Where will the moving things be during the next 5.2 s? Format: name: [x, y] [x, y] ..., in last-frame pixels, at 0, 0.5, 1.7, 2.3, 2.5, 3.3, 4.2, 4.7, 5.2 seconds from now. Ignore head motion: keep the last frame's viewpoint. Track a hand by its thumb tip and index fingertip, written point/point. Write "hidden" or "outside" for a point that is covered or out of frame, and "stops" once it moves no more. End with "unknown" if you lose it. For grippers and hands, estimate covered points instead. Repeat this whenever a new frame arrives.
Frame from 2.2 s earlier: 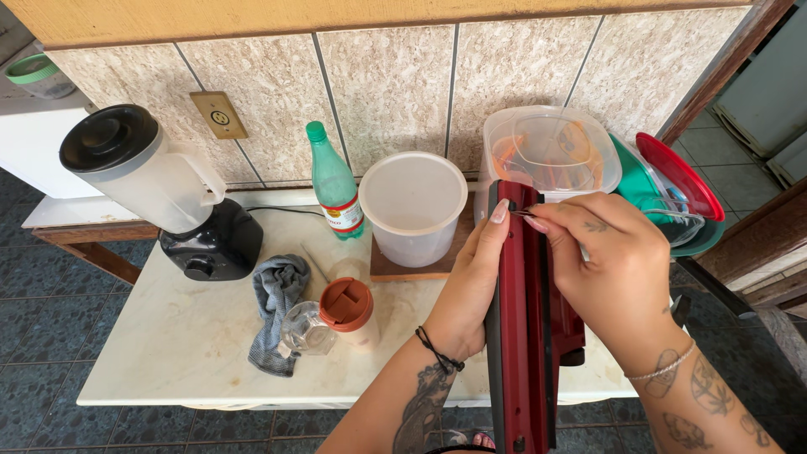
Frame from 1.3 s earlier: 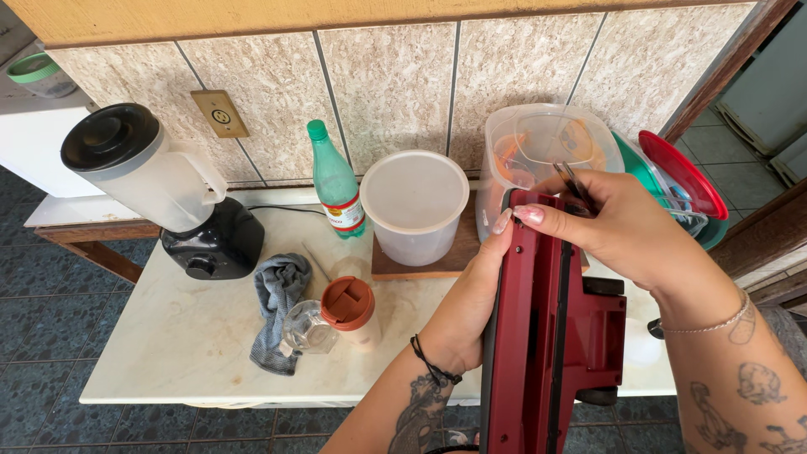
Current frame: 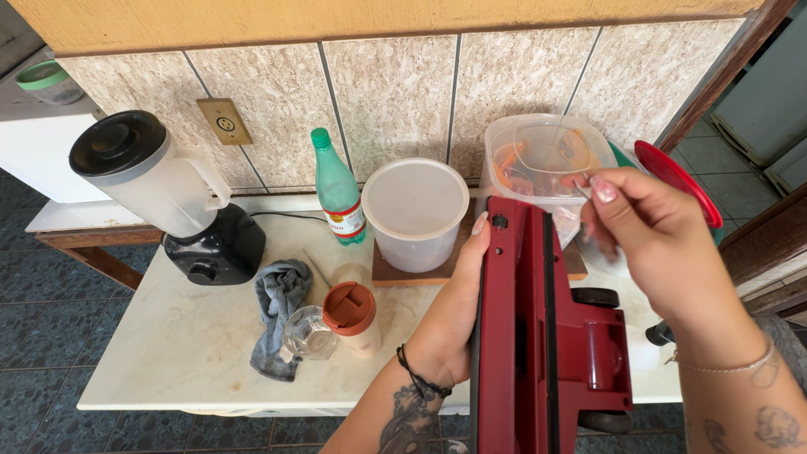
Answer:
red vacuum cleaner floor head: [527, 340] [467, 366] [434, 373] [453, 376] [473, 379] [515, 445] outside outside outside
metal tweezers: [590, 195] hidden [542, 309] [545, 325] [544, 333] stops
white cabinet drawer: hidden hidden hidden hidden hidden [596, 410] outside outside outside
left hand: [480, 221]/[534, 246] [421, 266]/[464, 283] [388, 290]/[432, 305] [401, 300]/[444, 306] [416, 303]/[455, 311] [444, 371]/[487, 370] outside outside [288, 408]/[370, 380]
right hand: [602, 189]/[576, 198] [545, 215]/[552, 259] [523, 300]/[532, 286] [536, 315]/[541, 298] [565, 354]/[572, 353] [553, 420]/[562, 373] outside outside [557, 368]/[529, 352]

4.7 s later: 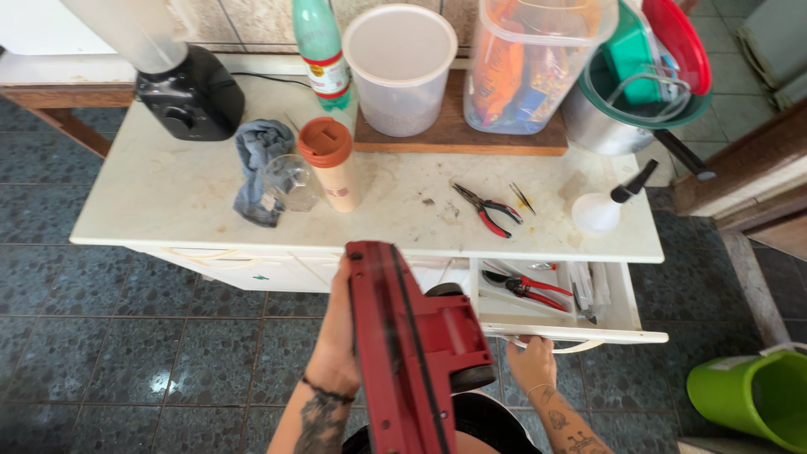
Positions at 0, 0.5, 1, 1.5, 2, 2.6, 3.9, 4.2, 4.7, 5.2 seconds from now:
red vacuum cleaner floor head: [403, 351] [341, 184] [167, 42] [190, 111] [199, 134] [281, 170] [453, 264] [473, 250] [506, 240] [489, 246]
clear ballpoint pen: [291, 122] hidden hidden hidden [297, 82] [341, 109] [483, 233] [518, 215] [549, 200] [490, 222]
white cabinet drawer: [561, 323] [483, 246] hidden hidden hidden hidden hidden hidden hidden hidden
left hand: [345, 257]/[395, 268] [236, 78]/[320, 77] outside [38, 83]/[107, 57] [48, 124]/[118, 98] [164, 131]/[233, 114] [380, 157]/[447, 174] [399, 151]/[468, 159] [428, 133]/[498, 147] [411, 144]/[460, 151]
right hand: [502, 330]/[518, 326] [515, 130]/[493, 130] outside [272, 86]/[293, 88] [268, 81]/[294, 76] [255, 97]/[243, 95] [432, 206]/[420, 175] [486, 188]/[472, 149] [535, 169]/[508, 149] [487, 203]/[465, 151]

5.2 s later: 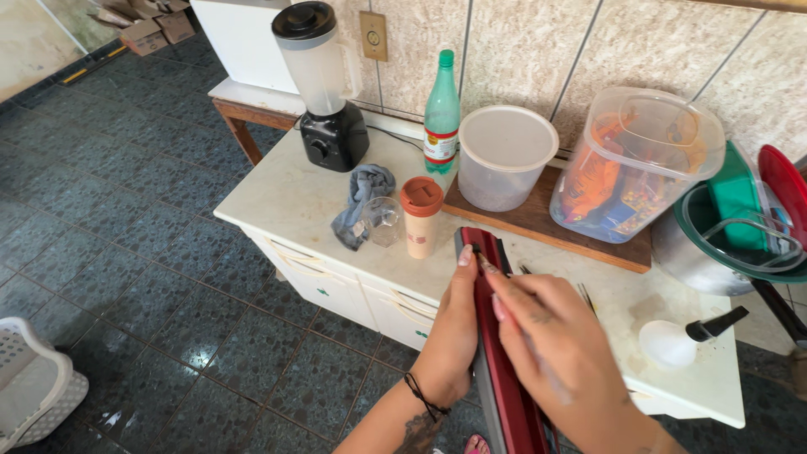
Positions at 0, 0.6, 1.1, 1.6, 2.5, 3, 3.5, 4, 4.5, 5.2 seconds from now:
red vacuum cleaner floor head: [504, 353] [354, 366] [187, 431] [157, 414] [165, 335] [177, 325] [150, 325] [156, 318] [148, 318] [117, 317]
clear ballpoint pen: [526, 330] [353, 314] [160, 348] [90, 377] [119, 271] [106, 307] [126, 231] [56, 251] [38, 250] [18, 193]
left hand: [462, 248]/[506, 263] [273, 291]/[336, 280] [57, 391]/[154, 346] [18, 395]/[118, 346] [28, 328]/[102, 287] [43, 313]/[101, 296] [26, 337]/[76, 294] [15, 312]/[95, 265] outside/[75, 267] outside/[53, 264]
right hand: [505, 317]/[495, 272] [326, 312]/[310, 290] [122, 361]/[119, 357] [71, 390]/[24, 388] [85, 284]/[70, 291] [89, 317]/[27, 306] [79, 246]/[53, 237] [28, 295]/[41, 304] [15, 290]/[25, 301] outside

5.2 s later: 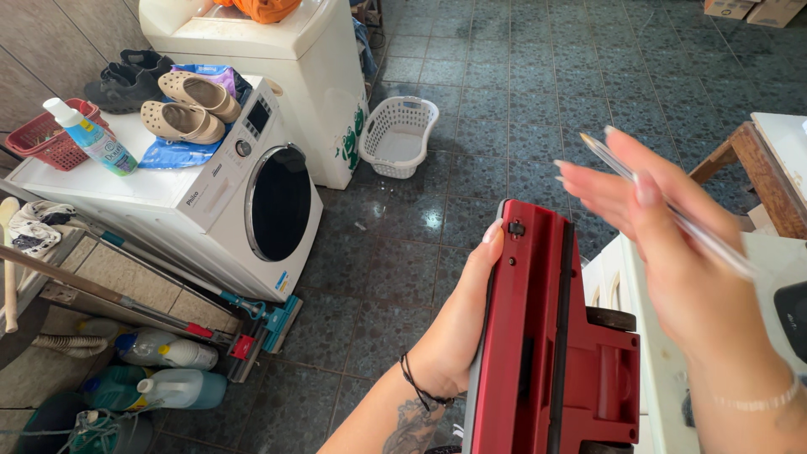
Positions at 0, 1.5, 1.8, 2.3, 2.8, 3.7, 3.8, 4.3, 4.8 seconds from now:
clear ballpoint pen: [666, 206] [664, 239] [654, 270] [630, 178] [659, 258] [663, 270] [676, 266] [587, 213] [660, 227]
left hand: [492, 226]/[563, 244] [492, 228]/[559, 238] [497, 233]/[553, 248] [493, 231]/[552, 255] [490, 231]/[550, 250] [490, 225]/[555, 232] [491, 226]/[564, 243] [502, 223]/[563, 239] [500, 203]/[563, 228]
right hand: [637, 185]/[605, 146] [608, 224]/[585, 233] [567, 237]/[560, 240] [610, 173]/[568, 213] [597, 241]/[580, 237] [620, 243]/[587, 219] [626, 229]/[599, 198] [526, 213]/[511, 190] [613, 204]/[583, 195]

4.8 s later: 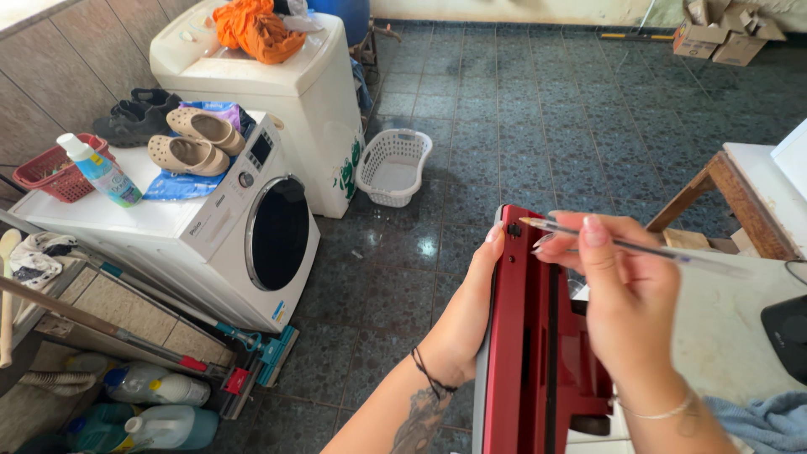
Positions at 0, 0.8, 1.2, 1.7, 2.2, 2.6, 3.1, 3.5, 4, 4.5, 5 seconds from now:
red vacuum cleaner floor head: [530, 343] [530, 316] [528, 317] [530, 318] [526, 319] [528, 321] [528, 325] [536, 333] [546, 334] stops
clear ballpoint pen: [630, 246] [570, 249] [567, 256] [578, 256] [584, 260] [582, 253] [602, 222] [589, 230] [640, 216] [593, 239] [632, 220]
left hand: [494, 228]/[549, 249] [504, 212]/[540, 234] [504, 215]/[537, 235] [505, 215]/[543, 234] [504, 218]/[542, 236] [501, 218]/[540, 239] [512, 228]/[551, 247] [516, 223]/[556, 239] [527, 213]/[581, 245] [515, 219]/[567, 250] [520, 212]/[584, 256]
right hand: [590, 227]/[565, 220] [536, 228]/[536, 229] [534, 232]/[536, 232] [544, 234]/[545, 235] [551, 233]/[551, 234] [547, 233]/[543, 234] [565, 199]/[561, 181] [546, 227]/[533, 220] [579, 217]/[579, 185] [550, 227]/[552, 222] [589, 194]/[584, 190]

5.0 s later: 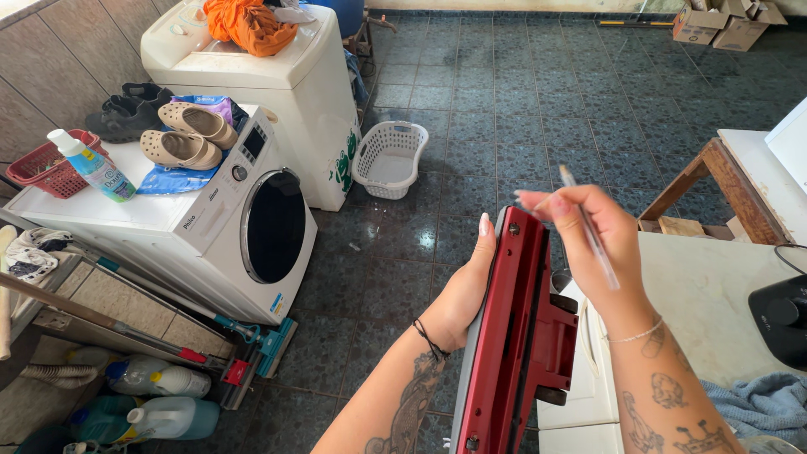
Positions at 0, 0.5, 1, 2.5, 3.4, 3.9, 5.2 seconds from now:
red vacuum cleaner floor head: [511, 334] [508, 339] [504, 339] outside outside outside outside
clear ballpoint pen: [589, 227] [560, 230] [568, 236] hidden hidden hidden outside
left hand: [485, 219]/[548, 260] [484, 222]/[537, 245] [478, 227]/[529, 237] outside outside outside unknown
right hand: [549, 202]/[545, 197] [514, 218]/[506, 216] [530, 217]/[507, 211] outside outside outside unknown

